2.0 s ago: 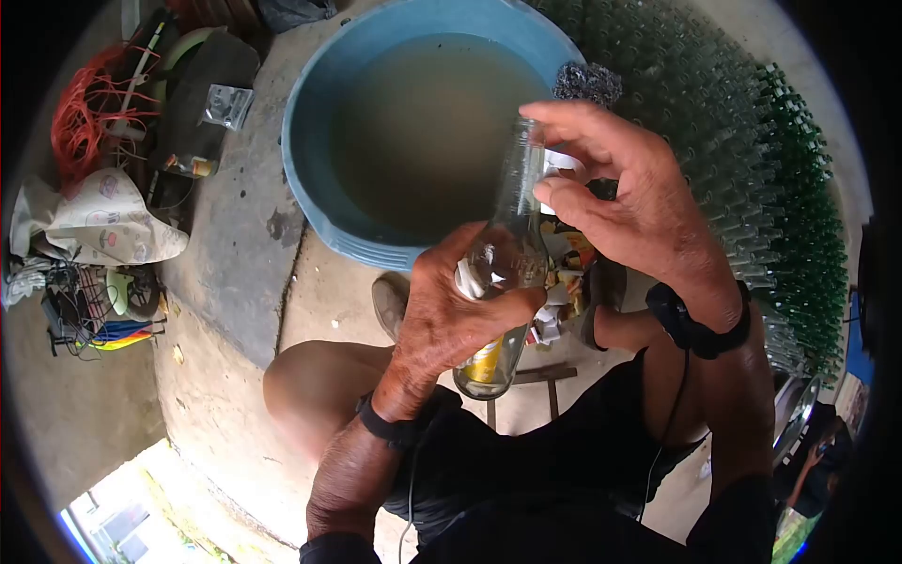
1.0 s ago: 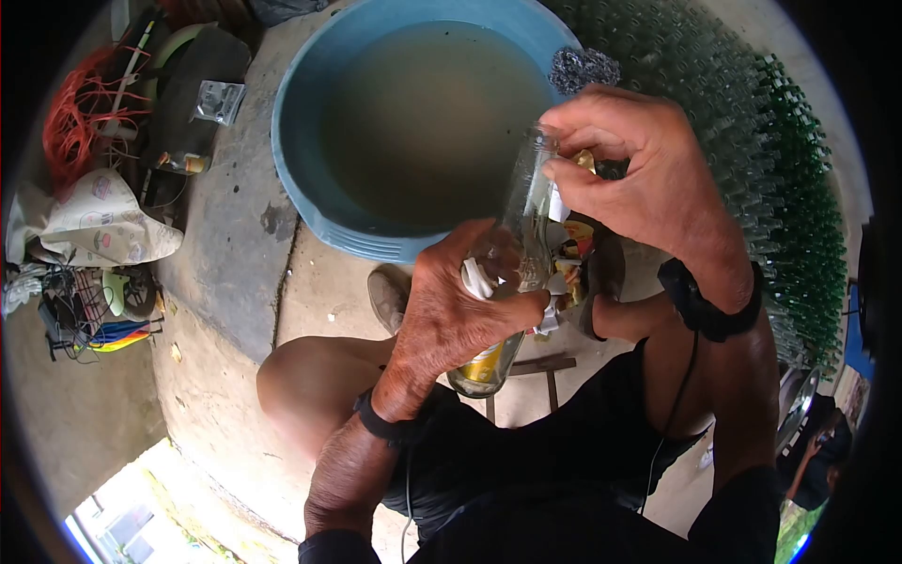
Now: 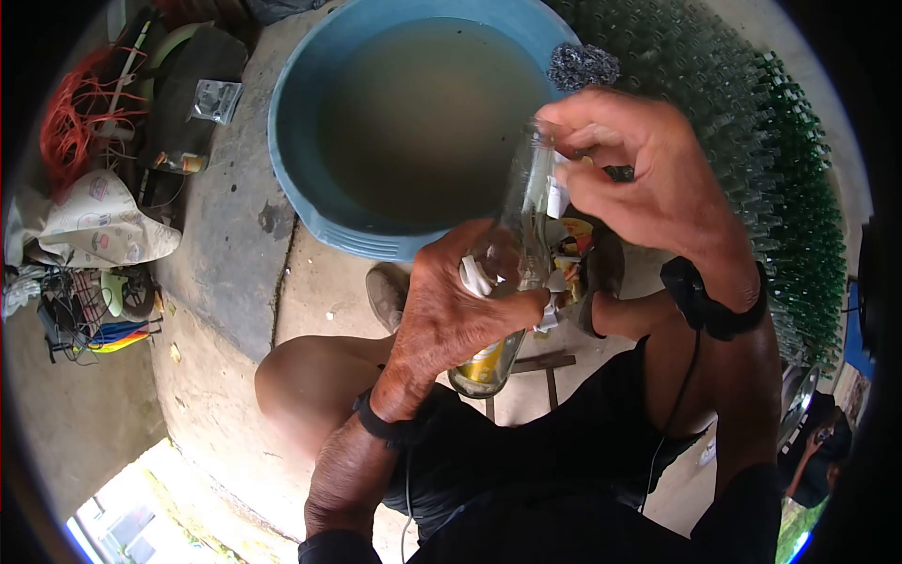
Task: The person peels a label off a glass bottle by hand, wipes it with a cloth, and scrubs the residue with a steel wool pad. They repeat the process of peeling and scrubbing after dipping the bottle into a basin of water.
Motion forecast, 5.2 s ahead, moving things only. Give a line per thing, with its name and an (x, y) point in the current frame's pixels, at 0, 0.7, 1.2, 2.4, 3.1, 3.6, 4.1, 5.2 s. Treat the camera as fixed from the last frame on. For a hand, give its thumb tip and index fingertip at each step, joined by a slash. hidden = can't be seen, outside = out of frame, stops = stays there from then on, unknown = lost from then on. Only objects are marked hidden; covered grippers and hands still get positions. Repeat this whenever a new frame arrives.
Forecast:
clear glass bottle: (510, 261) (500, 255) (505, 256) (504, 271) (488, 290) (490, 295) (540, 317) (553, 316)
white-backed gold paper label: (560, 186) (556, 192) (569, 180) (572, 164) (586, 245) hidden hidden hidden
left hand: (539, 300)/(518, 243) (530, 295)/(507, 237) (530, 295)/(513, 244) (490, 307)/(526, 251) (449, 311)/(525, 237) (466, 307)/(516, 227) (540, 349)/(561, 253) (569, 356)/(579, 290)
right hand: (566, 170)/(543, 125) (535, 170)/(531, 153) (552, 171)/(556, 182) (581, 162)/(575, 174) (595, 253)/(583, 233) (578, 271)/(570, 264) (597, 214)/(541, 197) (597, 226)/(588, 111)

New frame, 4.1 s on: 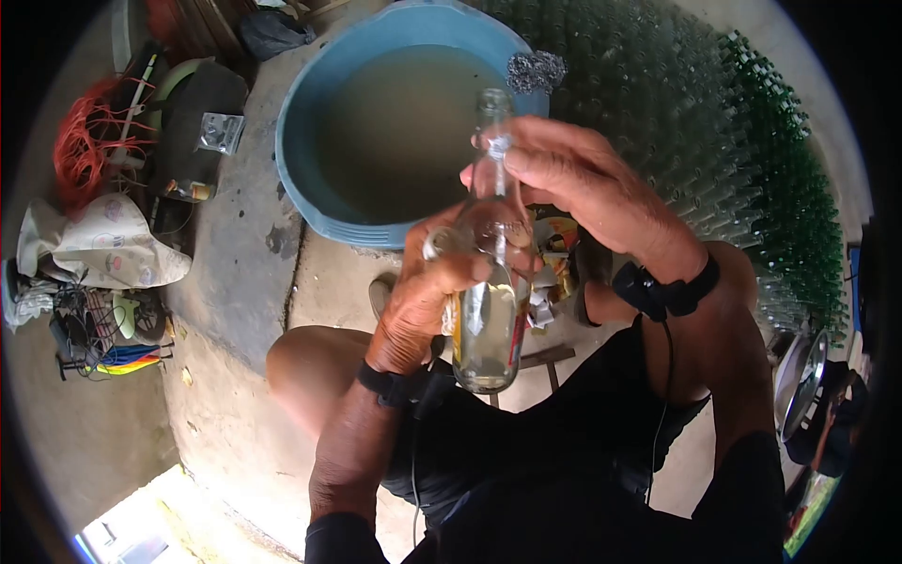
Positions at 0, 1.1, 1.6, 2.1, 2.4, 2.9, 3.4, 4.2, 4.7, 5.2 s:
clear glass bottle: (493, 251) (505, 251) (514, 258) stops
left hand: (490, 266)/(514, 210) (524, 282)/(535, 240) (541, 286)/(538, 259) (533, 290)/(530, 250) (532, 287)/(532, 265) (534, 290)/(529, 262) (537, 287)/(528, 260) (534, 283)/(521, 258) (541, 286)/(517, 265) (540, 289)/(517, 255)
right hand: (514, 156)/(483, 161) (527, 173)/(495, 89) (544, 164)/(524, 119) (545, 164)/(520, 118) (545, 160)/(520, 123) (542, 176)/(515, 122) (552, 169)/(517, 118) (541, 171)/(525, 131) (553, 171)/(529, 138) (547, 167)/(532, 138)

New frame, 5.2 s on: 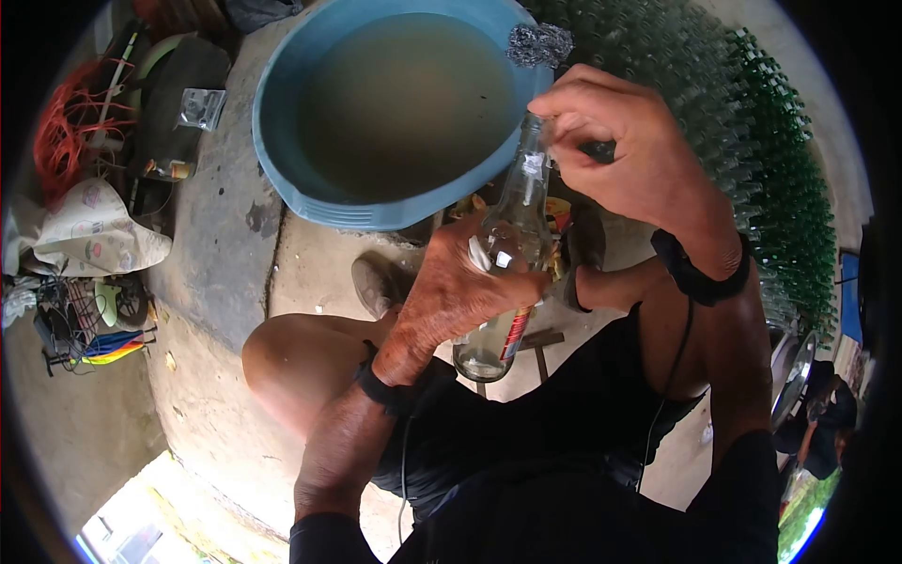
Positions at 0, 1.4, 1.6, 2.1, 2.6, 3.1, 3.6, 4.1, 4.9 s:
clear glass bottle: (510, 248) (512, 249) (511, 245) (498, 221) (508, 221) stops
left hand: (540, 282)/(516, 242) (538, 283)/(521, 259) (538, 280)/(522, 254) (532, 262)/(510, 225) (546, 262)/(521, 217) (547, 260)/(522, 218) (545, 261)/(520, 218) (542, 262)/(521, 221) (540, 266)/(520, 218)
right hand: (556, 147)/(541, 113) (553, 146)/(538, 110) (555, 144)/(533, 106) (526, 111)/(488, 113) (534, 126)/(488, 116) (538, 123)/(489, 114) (530, 126)/(485, 117) (531, 120)/(489, 124) (540, 127)/(488, 119)

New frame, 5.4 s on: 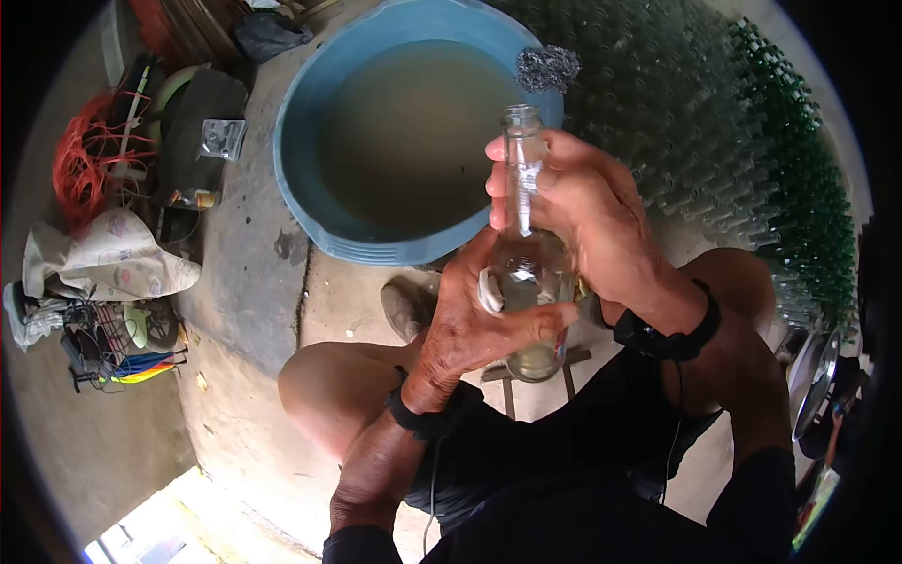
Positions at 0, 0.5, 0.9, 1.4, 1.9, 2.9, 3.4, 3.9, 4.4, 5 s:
left hand: (571, 313)/(544, 248) (566, 298)/(543, 251) (565, 297)/(540, 246) (564, 295)/(539, 247) (565, 296)/(539, 249) (567, 298)/(541, 252) (564, 284)/(534, 235) (564, 281)/(526, 237) (564, 281)/(525, 238) (563, 289)/(533, 243)
right hand: (539, 153)/(495, 164) (534, 162)/(488, 175) (540, 161)/(488, 172) (543, 165)/(489, 170) (538, 167)/(488, 170) (536, 163)/(488, 170) (532, 161)/(489, 169) (525, 180)/(486, 166) (537, 189)/(487, 162) (539, 165)/(496, 172)

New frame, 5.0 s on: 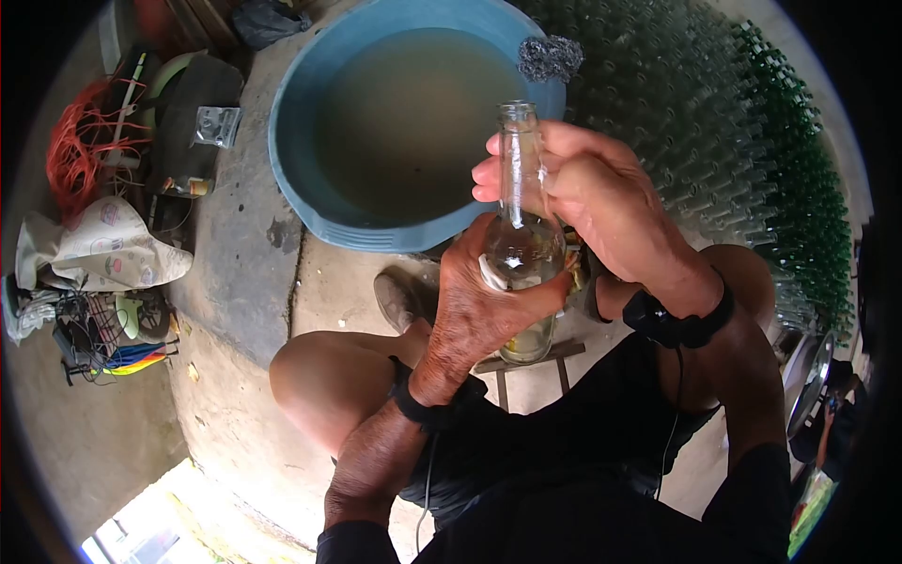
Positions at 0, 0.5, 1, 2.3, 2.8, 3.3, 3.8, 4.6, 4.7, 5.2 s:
left hand: (563, 278)/(534, 230) (564, 284)/(540, 234) (560, 288)/(538, 241) (560, 295)/(543, 243) (561, 293)/(541, 243) (559, 291)/(542, 244) (559, 291)/(544, 244) (555, 297)/(538, 246) (554, 300)/(540, 249) (543, 308)/(543, 247)
right hand: (544, 149)/(499, 155) (538, 155)/(503, 165) (542, 152)/(500, 163) (548, 141)/(506, 154) (544, 148)/(503, 158) (541, 148)/(497, 152) (542, 148)/(498, 156) (537, 162)/(499, 162) (542, 161)/(501, 161) (542, 163)/(515, 170)

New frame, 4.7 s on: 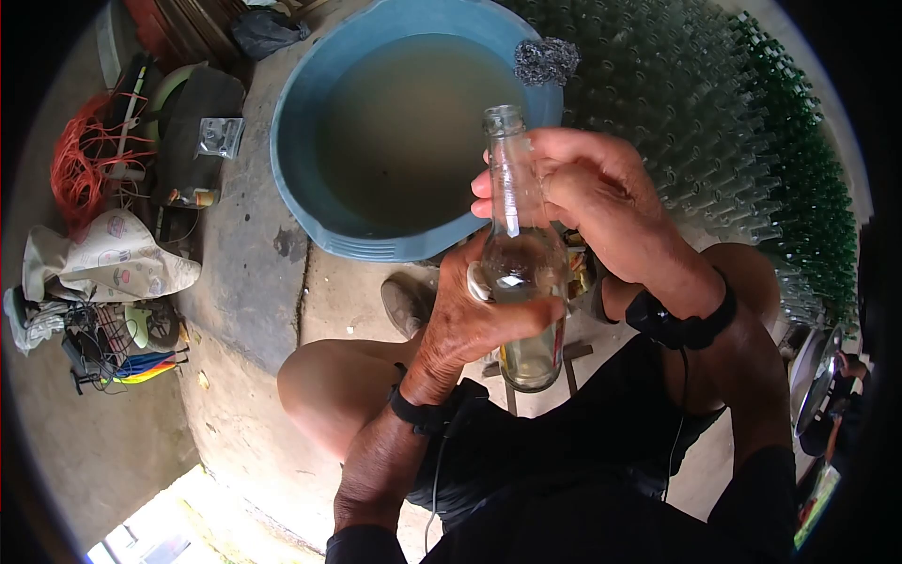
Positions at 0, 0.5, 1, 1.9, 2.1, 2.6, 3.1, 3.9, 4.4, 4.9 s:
clear glass bottle: (523, 259) (523, 263) (529, 272) (515, 274) (501, 272) (501, 285) (516, 287) (472, 332) (455, 368) (435, 368)
left hand: (555, 308)/(540, 256) (543, 316)/(543, 254) (540, 339)/(566, 281) (529, 334)/(549, 271) (515, 325)/(536, 257) (499, 333)/(543, 281) (513, 335)/(553, 281) (471, 362)/(510, 285) (448, 408)/(498, 310) (426, 403)/(469, 312)
right hand: (536, 171)/(496, 171) (537, 171)/(511, 180) (545, 147)/(511, 167) (533, 156)/(520, 166) (538, 178)/(526, 185) (552, 160)/(528, 168) (552, 154)/(538, 168) (586, 249)/(588, 254) (575, 303)/(578, 297) (563, 308)/(565, 298)

